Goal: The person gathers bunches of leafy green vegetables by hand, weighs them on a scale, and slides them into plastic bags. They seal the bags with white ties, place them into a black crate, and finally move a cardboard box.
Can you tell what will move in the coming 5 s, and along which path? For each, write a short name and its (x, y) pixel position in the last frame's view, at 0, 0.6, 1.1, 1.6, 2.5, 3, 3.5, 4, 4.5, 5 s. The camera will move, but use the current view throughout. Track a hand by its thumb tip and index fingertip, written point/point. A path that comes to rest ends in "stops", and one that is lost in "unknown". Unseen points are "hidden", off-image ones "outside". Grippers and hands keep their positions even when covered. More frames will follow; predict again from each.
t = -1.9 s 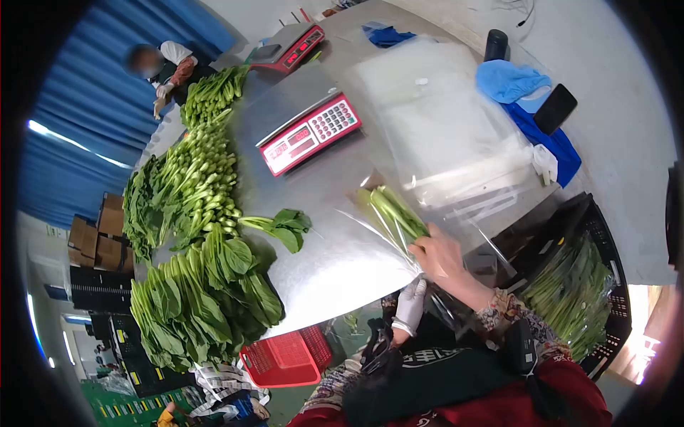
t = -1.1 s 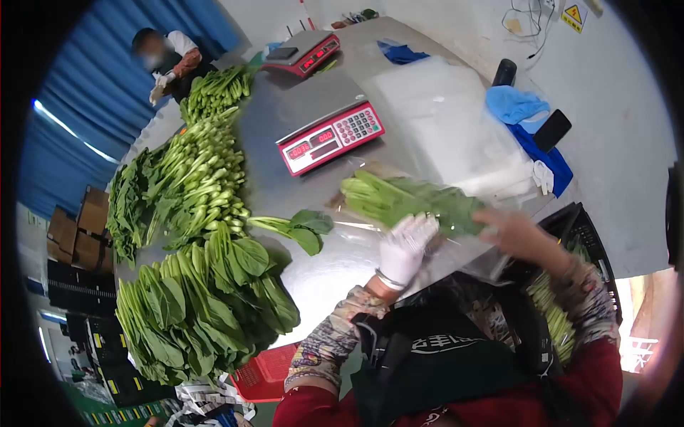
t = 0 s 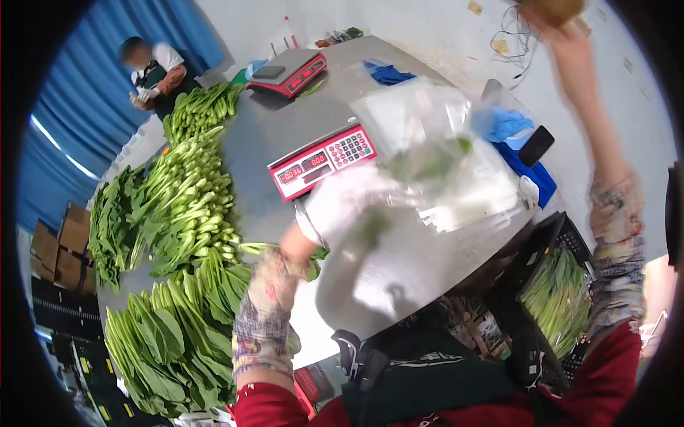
brown flexible sheet: (552, 11) (315, 128) stops
bunch of leafy greens: (422, 165) (389, 239) (414, 257) (414, 257) (417, 244) (604, 266) (552, 293) hidden hidden hidden
clear plastic bag: (427, 160) (391, 258) (400, 263) (383, 278) (378, 267) (549, 259) (550, 295) hidden hidden hidden
single leafy green stalk: (262, 250) (262, 250) (262, 250) (262, 250) (262, 250) (262, 250) (262, 250) (262, 250) (245, 281) hidden
left hand: (373, 198)/(392, 184) (409, 331)/(415, 335) (413, 334)/(420, 341) (348, 359)/(337, 343) (337, 316)/(340, 294) (471, 289)/(475, 261) (517, 273)/(516, 256) (247, 283)/(213, 275) (171, 332)/(143, 323) (187, 337)/(162, 320)
right hand: (532, 22)/(521, 9) (367, 208)/(361, 203) (436, 347)/(436, 341) (490, 329)/(482, 317) (421, 273)/(422, 275) (556, 248)/(562, 228) (593, 290)/(592, 278) (343, 244)/(339, 234) (216, 286)/(217, 282) (166, 319)/(179, 314)

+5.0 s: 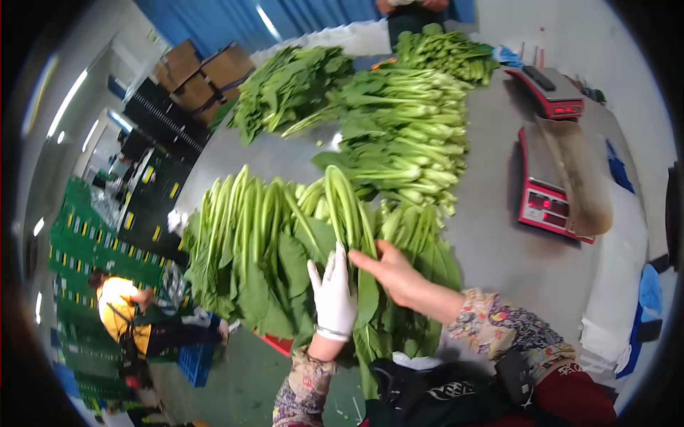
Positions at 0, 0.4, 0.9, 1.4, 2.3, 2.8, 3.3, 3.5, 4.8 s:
bunch of leafy greens: (363, 267) (496, 301) (525, 327) (525, 327) (526, 320) (518, 324) (518, 323) (513, 313) (601, 180)
single leafy green stalk: hidden hidden hidden hidden (411, 244) (438, 282) (511, 314) (498, 294) hidden
left hand: (349, 282)/(341, 248) (488, 331)/(494, 293) (434, 289)/(420, 269) (423, 298)/(426, 282) (420, 239)/(408, 229) (441, 280)/(436, 265) (520, 291)/(514, 276) (496, 309)/(484, 293) (542, 228)/(539, 226)
right hand: (354, 254)/(359, 250) (499, 303)/(492, 289) (499, 278)/(505, 263) (398, 229)/(410, 229) (520, 314)/(546, 292) (523, 318)/(543, 299) (528, 315)/(541, 296) (526, 319)/(538, 301) (564, 231)/(562, 221)

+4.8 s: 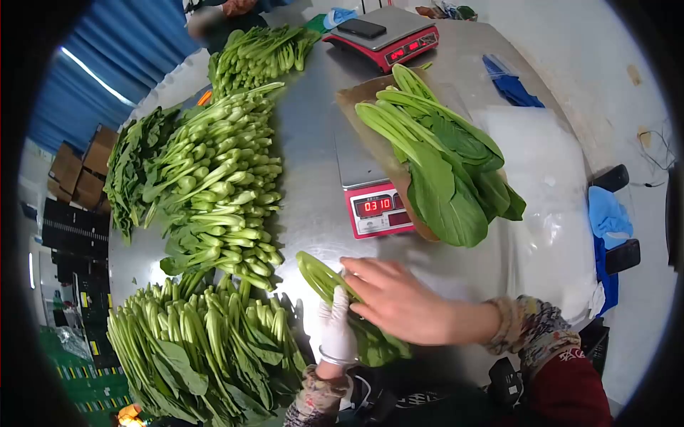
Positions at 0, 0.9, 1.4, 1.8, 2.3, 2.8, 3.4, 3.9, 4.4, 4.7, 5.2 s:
brown flexible sheet: (390, 149) (383, 262) (432, 367) (546, 395) (587, 384) (583, 381) (599, 310) (588, 349) (593, 415) (423, 410) outside
bunch of leafy greens: (444, 160) (432, 285) (424, 388) (546, 393) (591, 382) (587, 383) (597, 310) (582, 343) (604, 373) (435, 407) outside
clear plastic bag: hidden hidden hidden (585, 282) (582, 272) (573, 267) (599, 326) (564, 330) (562, 354) (431, 405) outside
single leafy green stalk: (347, 304) (368, 331) hidden hidden hidden hidden hidden hidden hidden hidden hidden
left hand: (340, 289)/(348, 273) (315, 300)/(335, 282) (387, 364)/(362, 339) (488, 342)/(486, 322) (551, 287)/(549, 280) (540, 276)/(539, 274) (572, 370)/(575, 368) (502, 333)/(495, 308) (488, 360)/(484, 327) (436, 397)/(455, 376) outside
right hand: (368, 293)/(362, 277) (460, 258)/(467, 218) (399, 396)/(420, 358) (517, 409)/(540, 376) (557, 412)/(576, 387) (553, 412)/(573, 387) (566, 330)/(588, 309) (563, 355)/(591, 323) (559, 412)/(604, 387) (431, 400)/(449, 366) outside

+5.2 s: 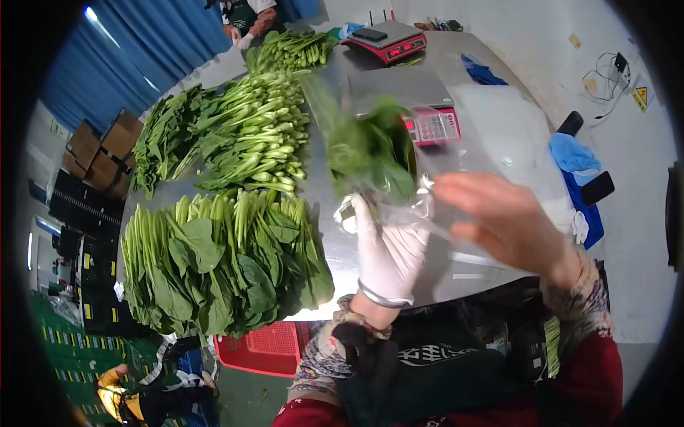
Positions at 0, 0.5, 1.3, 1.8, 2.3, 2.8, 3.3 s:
brown flexible sheet: (390, 144) (401, 183) (446, 12) (421, 77) (418, 100) stops
bunch of leafy greens: (372, 149) (370, 200) (383, 154) (385, 214) (392, 237) stops
clear plastic bag: (372, 165) (363, 218) (386, 125) (395, 228) (402, 259) (407, 268) (403, 269)
left hand: (354, 205)/(398, 185) (356, 273)/(318, 247) (371, 160)/(356, 134) (375, 279)/(397, 261) (408, 322)/(413, 330) (393, 333)/(400, 337) (356, 333)/(356, 315)
right hand: (460, 235)/(444, 184) (425, 232)/(403, 223) unknown

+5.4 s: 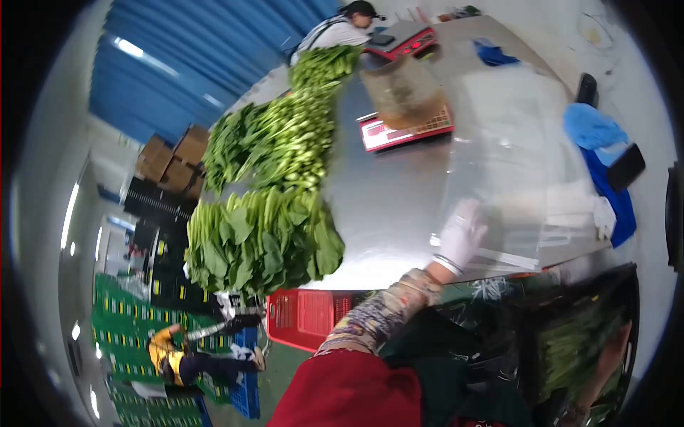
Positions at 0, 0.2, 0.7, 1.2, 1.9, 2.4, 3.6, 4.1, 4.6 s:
bunch of leafy greens: hidden (204, 236) (203, 239) (196, 225) (281, 88) (401, 93) (368, 87) (386, 84) (383, 89)
left hand: (483, 227)/(477, 202) (326, 196)/(304, 182) (193, 227)/(183, 231) (205, 227)/(203, 226) (287, 80)/(298, 75) (394, 76)/(372, 87) (316, 174)/(319, 172) (336, 142)/(341, 142) (315, 189)/(303, 179)
right hand: (623, 338)/(629, 323) (541, 251)/(541, 236) (222, 214)/(223, 218) (207, 223)/(216, 222) (280, 72)/(293, 73) (392, 70)/(403, 64) (329, 174)/(335, 174) (359, 81)/(360, 78) (389, 68)/(399, 53)

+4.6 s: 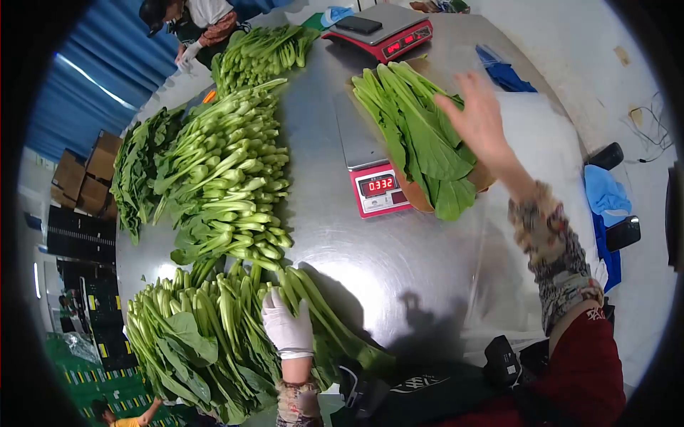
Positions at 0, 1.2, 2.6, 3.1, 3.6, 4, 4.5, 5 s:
brown flexible sheet: (454, 171) (522, 340) (551, 322) (452, 363) outside (444, 3) (447, 202) (477, 256)
bunch of leafy greens: (419, 133) (536, 344) (548, 315) (466, 357) (494, 345) (478, 286) (439, 322) (456, 335)
clear plastic bag: (508, 278) (508, 278) (513, 301) (460, 330) (474, 310) (480, 224) (443, 318) (449, 330)
left hand: (299, 300)/(275, 287) (461, 342)/(463, 325) (528, 368)/(518, 339) (459, 396)/(473, 385) (456, 420)/(436, 380) (465, 287)/(460, 255) (424, 400)/(439, 386) (444, 400)/(449, 404)
right hand: (441, 99)/(460, 75) (516, 387)/(535, 359) (536, 360)/(551, 339) (499, 381)/(511, 357) outside unknown

